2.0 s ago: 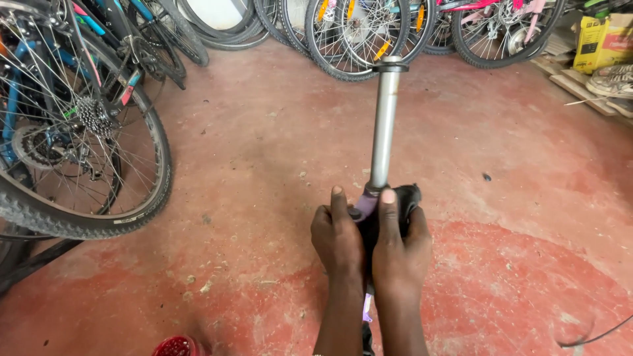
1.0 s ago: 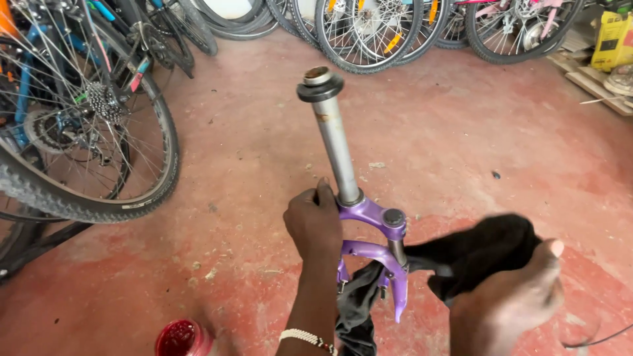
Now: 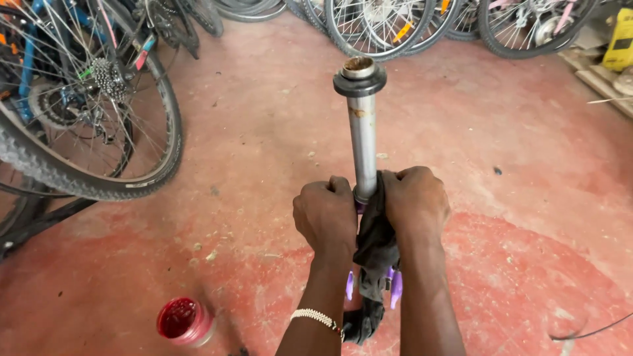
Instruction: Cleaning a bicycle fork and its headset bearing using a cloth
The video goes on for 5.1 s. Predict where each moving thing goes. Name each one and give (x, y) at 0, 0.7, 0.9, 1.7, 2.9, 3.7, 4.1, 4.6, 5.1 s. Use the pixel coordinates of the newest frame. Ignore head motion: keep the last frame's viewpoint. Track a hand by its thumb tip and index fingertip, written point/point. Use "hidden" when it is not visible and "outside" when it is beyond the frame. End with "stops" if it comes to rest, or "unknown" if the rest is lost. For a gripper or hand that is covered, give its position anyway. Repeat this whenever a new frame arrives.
purple bicycle fork with silver steerer tube: (364, 201) (360, 198) (361, 201) (372, 171) (364, 191) (362, 170) (354, 191) (354, 184) (354, 193)
black cloth: (376, 242) (375, 246) (372, 240) (378, 237) (382, 228) (367, 227) (363, 228) (361, 233) (371, 234)
black headset bearing ring: (359, 81) (346, 76) (347, 80) (381, 68) (366, 65) (357, 65) (344, 69) (346, 62) (342, 67)
left hand: (334, 186)/(348, 212) (322, 187)/(341, 205) (322, 189)/(341, 207) (342, 181)/(337, 181) (336, 186)/(340, 186) (328, 180)/(339, 182) (324, 183)/(336, 188) (324, 180)/(337, 182) (327, 183)/(339, 187)
right hand: (384, 177)/(385, 188) (375, 190)/(382, 198) (395, 165)/(401, 168) (360, 196)/(382, 199) (382, 193)/(379, 186) (350, 191)/(373, 191) (372, 173)/(377, 177) (351, 191)/(371, 194) (381, 173)/(378, 198)

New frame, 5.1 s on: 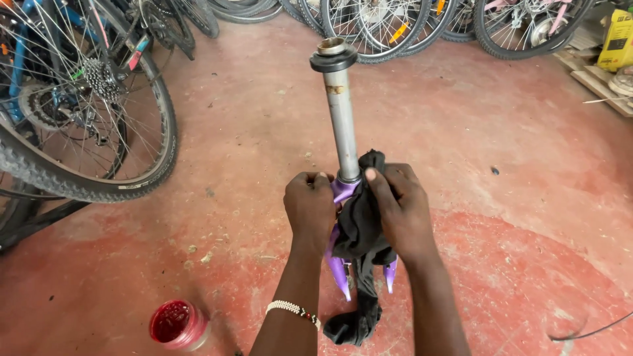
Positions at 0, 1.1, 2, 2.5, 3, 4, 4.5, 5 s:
purple bicycle fork with silver steerer tube: (346, 187) (353, 191) (343, 189) (352, 181) (392, 155) (389, 330) (411, 304) outside
black cloth: (363, 227) (357, 237) (350, 234) (365, 210) (435, 227) (466, 294) (413, 347) outside
black headset bearing ring: (333, 58) (339, 58) (333, 65) (367, 70) (403, 93) (486, 162) (329, 188) (366, 311)
left hand: (319, 178)/(331, 181) (317, 178)/(329, 181) (316, 179)/(327, 179) (331, 178)/(342, 183) (344, 183)/(359, 194) (608, 163)/(550, 168) unknown
right hand: (373, 166)/(371, 191) (392, 169)/(389, 197) (354, 203)/(353, 194) (380, 161)/(370, 182) (388, 159)/(377, 159) (378, 227)/(379, 226) (432, 237)/(448, 257) (431, 214)/(476, 263)

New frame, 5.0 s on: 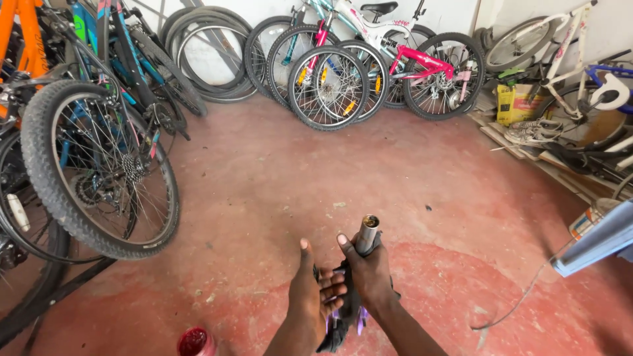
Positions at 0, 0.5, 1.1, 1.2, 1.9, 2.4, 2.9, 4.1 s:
purple bicycle fork with silver steerer tube: (354, 302) (324, 298) (341, 289) (344, 292) (332, 301) (331, 281) (340, 281) (346, 279)
black cloth: (348, 299) (330, 273) (331, 257) (334, 257) (321, 253) (319, 235) (333, 222) (377, 169)
left hand: (301, 240)/(331, 272) (291, 247)/(315, 275) (299, 242)/(315, 278) (299, 243)/(316, 277) (302, 245)/(323, 270) (309, 263)/(317, 270) (307, 252)/(317, 282) (312, 250)/(324, 282)
right hand: (339, 237)/(355, 253) (311, 219)/(339, 232) (339, 239)/(331, 218) (374, 222)/(331, 221) (320, 235)/(332, 231) (331, 205)/(341, 210) (336, 191)/(337, 220) (443, 131)/(425, 114)

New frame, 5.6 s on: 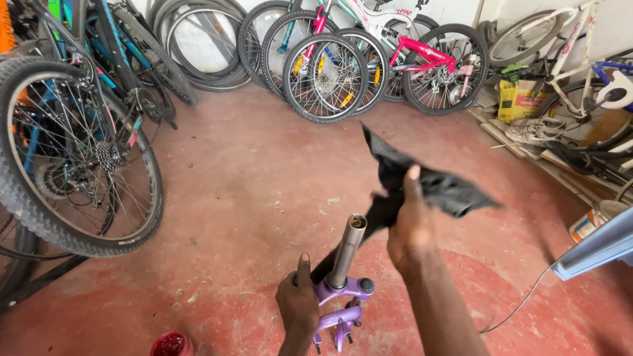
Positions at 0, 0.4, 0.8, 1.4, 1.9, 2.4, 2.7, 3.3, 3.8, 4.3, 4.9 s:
purple bicycle fork with silver steerer tube: (336, 289) (335, 283) (345, 287) (342, 298) (348, 303) (353, 306) (355, 308) (359, 309) stops
black cloth: (401, 183) (357, 238) (360, 265) (353, 260) (361, 267) (370, 263) (373, 266) (372, 280) (378, 270) stops
left hand: (303, 256)/(313, 292) (295, 225)/(315, 246) (311, 213)/(327, 249) (301, 210)/(322, 246) (311, 212)/(326, 253) (320, 215)/(333, 254) (323, 218)/(336, 255) (327, 218)/(340, 256) (328, 220)/(342, 258) stops
right hand: (415, 170)/(397, 170) (379, 204)/(319, 227) (337, 221)/(362, 255) (366, 215)/(347, 203) (385, 232)/(338, 224) (381, 216)/(355, 230) (384, 231)/(357, 232) (375, 244)/(371, 258) (393, 236)/(368, 232) (392, 255)/(360, 240) (381, 243)/(370, 241)

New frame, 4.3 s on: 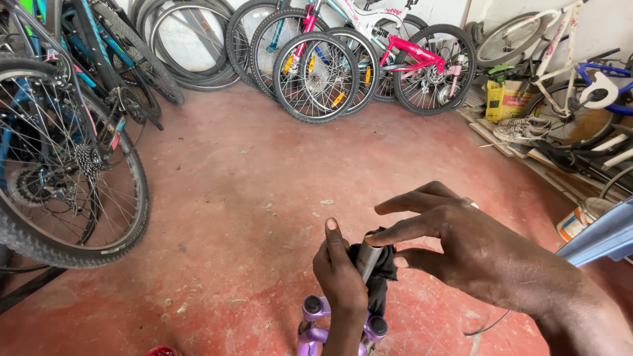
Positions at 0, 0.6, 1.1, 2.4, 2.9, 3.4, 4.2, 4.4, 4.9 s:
purple bicycle fork with silver steerer tube: (365, 318) (367, 320) (366, 319) (358, 334) (329, 313) (329, 307) (326, 303) (333, 313) (336, 326)
black cloth: (381, 277) (384, 278) (382, 276) (381, 280) (367, 286) (339, 277) (345, 297) (351, 298) (354, 306)
left hand: (329, 223)/(342, 264) (332, 224)/(347, 265) (329, 224)/(343, 265) (313, 231)/(333, 268) (261, 224)/(289, 257) (290, 214)/(305, 257) (298, 205)/(324, 245) (306, 210)/(327, 249) (316, 211)/(331, 253)
right hand: (399, 262)/(365, 246) (388, 249)/(376, 247) (389, 248)/(376, 234) (376, 257)/(416, 271) (385, 249)/(403, 272) (344, 277)/(339, 247) (329, 256)/(332, 238) (337, 247)/(344, 231) (340, 221)/(351, 223)

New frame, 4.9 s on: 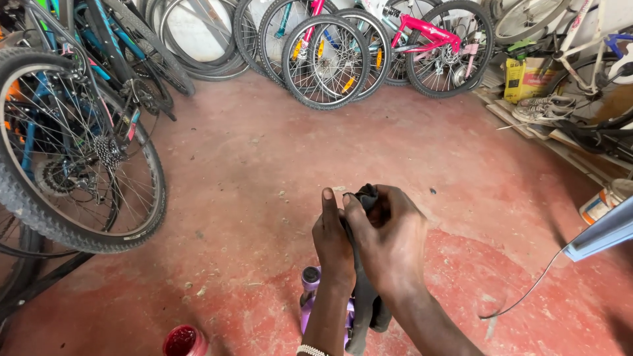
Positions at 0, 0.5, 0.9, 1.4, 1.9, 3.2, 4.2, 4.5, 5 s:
purple bicycle fork with silver steerer tube: (348, 302) (344, 288) (353, 281) (359, 265) (353, 262) (370, 252) (356, 324) stops
black cloth: (365, 282) (364, 262) (375, 245) (410, 295) (373, 305) (364, 313) (378, 298) (412, 296) (387, 311)
black headset bearing ring: hidden (334, 219) (328, 220) (332, 229) hidden (329, 281) (352, 231) (360, 225) (361, 216)
left hand: (326, 191)/(342, 232) (312, 198)/(342, 218) (297, 202)/(341, 214) (306, 206)/(350, 225) (330, 206)/(365, 231) (304, 268)/(342, 272) (335, 217)/(359, 211) (347, 222)/(361, 210) (347, 220)/(359, 206)
right hand: (350, 199)/(361, 201) (372, 179)/(370, 187) (409, 165)/(406, 163) (403, 227)/(406, 221) (366, 250)/(362, 247) (376, 266)/(372, 276) (389, 221)/(375, 244) (431, 215)/(423, 203) (388, 217)/(391, 224)

